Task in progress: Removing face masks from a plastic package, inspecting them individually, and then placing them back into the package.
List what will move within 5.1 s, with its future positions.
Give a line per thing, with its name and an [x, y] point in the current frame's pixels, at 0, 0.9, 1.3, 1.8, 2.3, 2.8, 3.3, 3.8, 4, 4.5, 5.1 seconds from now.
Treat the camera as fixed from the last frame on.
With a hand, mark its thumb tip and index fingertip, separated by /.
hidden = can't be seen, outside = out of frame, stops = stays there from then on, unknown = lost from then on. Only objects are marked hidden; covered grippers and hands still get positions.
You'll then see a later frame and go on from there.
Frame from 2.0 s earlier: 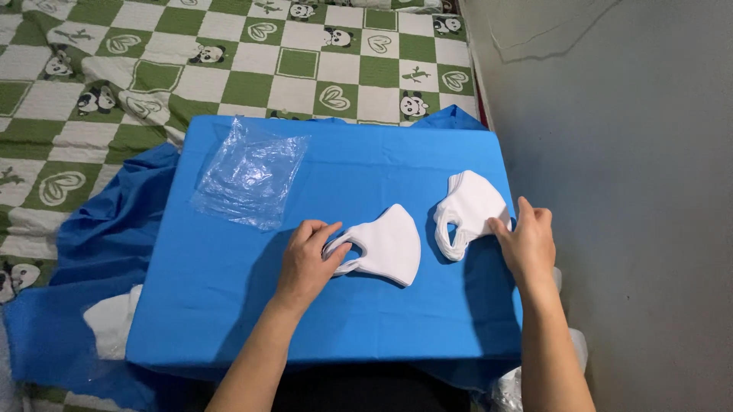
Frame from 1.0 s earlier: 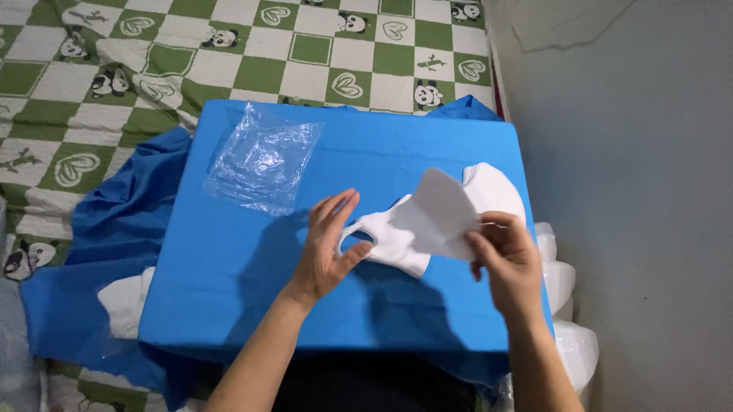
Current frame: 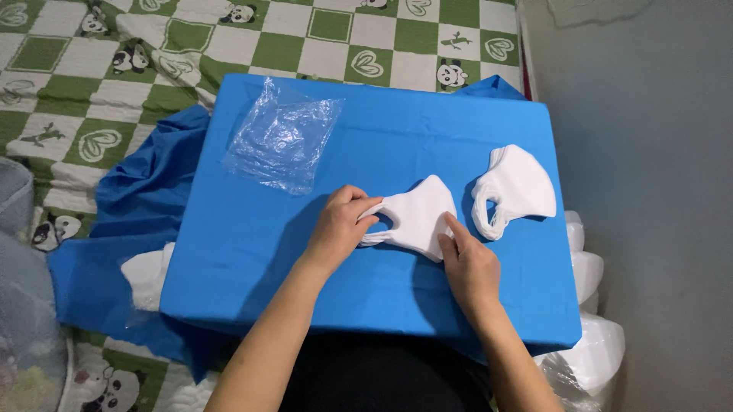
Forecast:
white face mask: [520, 183] [520, 183] [518, 179] [514, 187] [429, 210] [419, 217] [420, 215] [422, 217] [422, 217] [422, 217] hidden
white face mask: hidden hidden hidden hidden [518, 183] [518, 183] [518, 183] [514, 181] [515, 179] [507, 182] [428, 213]
left hand: [374, 220]/[380, 200] [390, 203]/[372, 181] [378, 193]/[373, 181] [387, 195]/[387, 170] [380, 201]/[388, 181] [371, 222]/[378, 199] [372, 214]/[376, 194] [383, 205]/[373, 180] [383, 204]/[375, 179] [393, 206]/[390, 178] [377, 200]/[382, 182]
right hand: [445, 237]/[448, 214] [530, 208]/[543, 190] [529, 197]/[555, 180] [540, 211]/[542, 206] [466, 229]/[479, 198] [454, 233]/[453, 207] [454, 235]/[448, 213] [526, 201]/[563, 178] [523, 203]/[557, 182] [545, 198]/[544, 196] [460, 230]/[473, 197]

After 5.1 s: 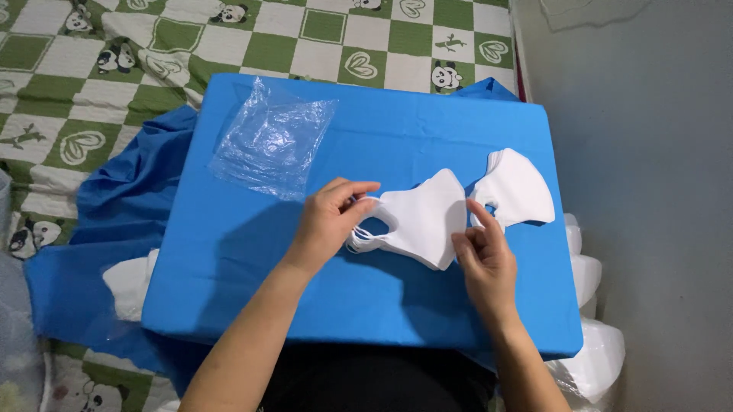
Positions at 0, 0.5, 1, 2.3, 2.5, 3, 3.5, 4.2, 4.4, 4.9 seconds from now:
white face mask: [517, 188] [517, 188] [517, 188] [516, 183] [517, 182] [509, 188] [430, 216] [418, 222] stops
left hand: [373, 205]/[378, 186] [372, 228]/[377, 200] [364, 220]/[373, 207] [380, 204]/[372, 181] [377, 201]/[369, 180] [393, 218]/[388, 171] [373, 205]/[382, 186] [367, 219]/[374, 204] [369, 220]/[376, 202] [379, 204]/[368, 181]
right hand: [459, 236]/[473, 202] [450, 240]/[448, 211] [449, 240]/[440, 220] [533, 201]/[558, 180] [539, 200]/[557, 182] [542, 213]/[541, 207] [461, 239]/[479, 201] [447, 244]/[448, 217] [449, 242]/[447, 215] [538, 199]/[572, 176]

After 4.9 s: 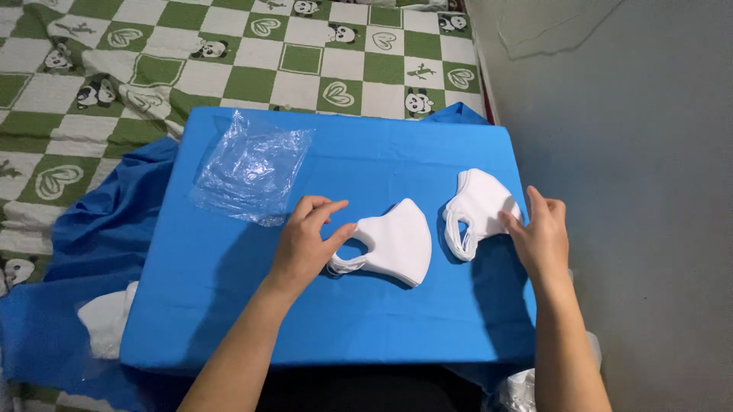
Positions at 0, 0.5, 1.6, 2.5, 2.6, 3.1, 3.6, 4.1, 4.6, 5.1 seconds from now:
white face mask: [483, 203] [483, 201] [404, 234] [395, 241] [394, 243] [394, 244] stops
white face mask: hidden hidden [485, 205] [485, 205] [485, 205] [485, 205] [485, 205] [484, 202] [492, 200] [429, 215]
left hand: [355, 227]/[344, 206] [350, 224]/[343, 203] [352, 227]/[355, 207] [350, 237]/[359, 219] [351, 241]/[359, 221] [346, 246]/[352, 228] [355, 234]/[347, 208] [351, 230]/[347, 210] [351, 231]/[348, 210] [379, 263]/[358, 189]
right hand: [505, 215]/[534, 192] [503, 216]/[521, 198] [435, 253]/[444, 218] [432, 254]/[429, 229] [429, 256]/[424, 231] [428, 255]/[419, 234] [499, 218]/[515, 196] [500, 220]/[520, 197] [525, 207]/[528, 202] [464, 239]/[472, 213]

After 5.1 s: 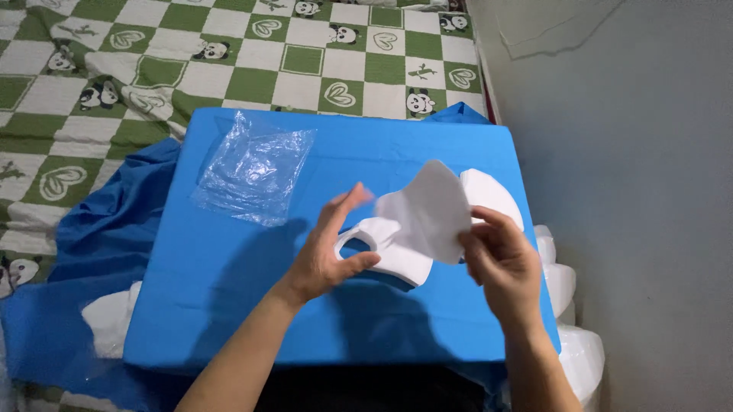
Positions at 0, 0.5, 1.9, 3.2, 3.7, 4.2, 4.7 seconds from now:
white face mask: [431, 213] [402, 236] [400, 239] hidden hidden hidden hidden
white face mask: [490, 196] [490, 196] [490, 196] [406, 230] [401, 240] stops
left hand: [381, 260]/[360, 187] [355, 234]/[362, 213] [360, 234]/[352, 206] [360, 232]/[362, 206] [353, 239]/[361, 217] [348, 242]/[356, 225] [361, 235]/[350, 204]
right hand: [466, 237]/[474, 210] [436, 255]/[440, 225] [500, 214]/[519, 191] [440, 250]/[455, 210] [430, 256]/[431, 226] [430, 258]/[421, 236] [480, 221]/[489, 198]

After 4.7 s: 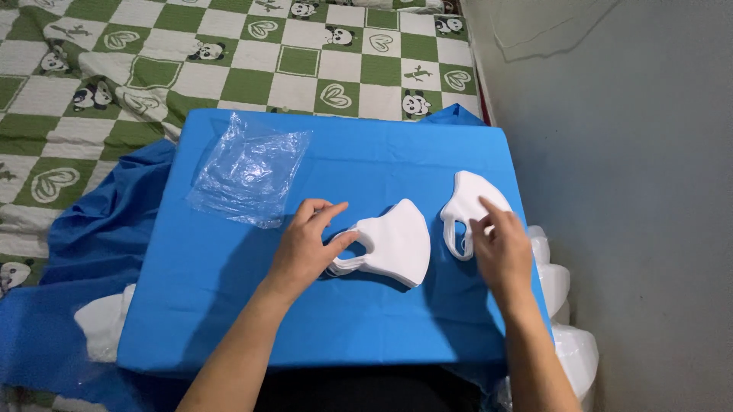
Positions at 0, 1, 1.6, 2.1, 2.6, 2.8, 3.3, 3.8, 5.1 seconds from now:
white face mask: [474, 200] [473, 198] [403, 233] [395, 242] [392, 242] [394, 242] [395, 241] [395, 241] hidden
white face mask: hidden hidden [479, 207] [479, 207] [479, 207] [479, 207] [475, 206] [480, 203] [396, 242]
left hand: [356, 236]/[346, 206] [356, 227]/[351, 203] [351, 233]/[357, 210] [352, 236]/[360, 218] [344, 247]/[351, 228] [349, 248]/[350, 223] [358, 235]/[349, 209] [358, 232]/[350, 209] [351, 243]/[357, 220]
right hand: [475, 223]/[483, 199] [504, 205]/[513, 204] [437, 255]/[448, 218] [426, 257]/[427, 230] [423, 256]/[419, 233] [426, 257]/[423, 235] [492, 221]/[516, 187] [505, 210]/[510, 195] [426, 263]/[428, 236]

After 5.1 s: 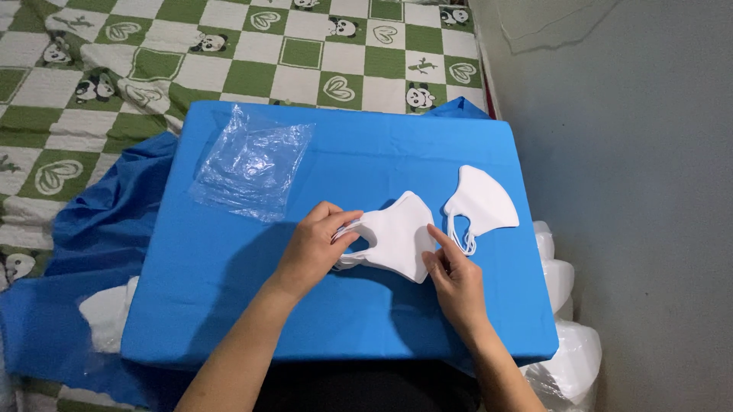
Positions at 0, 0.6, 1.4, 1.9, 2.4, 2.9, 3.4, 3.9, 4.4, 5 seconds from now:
white face mask: [483, 200] [483, 200] [483, 200] [478, 197] [484, 190] [406, 226] [401, 238] stops
left hand: [355, 235]/[361, 212] [348, 238]/[355, 216] [358, 227]/[349, 201] [357, 227]/[349, 201] [357, 224]/[352, 198] [361, 234]/[364, 208] [351, 225]/[359, 207] [355, 236]/[363, 213] [360, 230]/[352, 202] [358, 224]/[349, 200]
right hand: [429, 255]/[432, 229] [427, 251]/[423, 227] [498, 212]/[523, 183] [496, 213]/[516, 181] [514, 198]/[515, 190] [439, 250]/[454, 209] [432, 260]/[436, 231] [432, 254]/[430, 230] [470, 232]/[469, 208] [496, 215]/[514, 182]

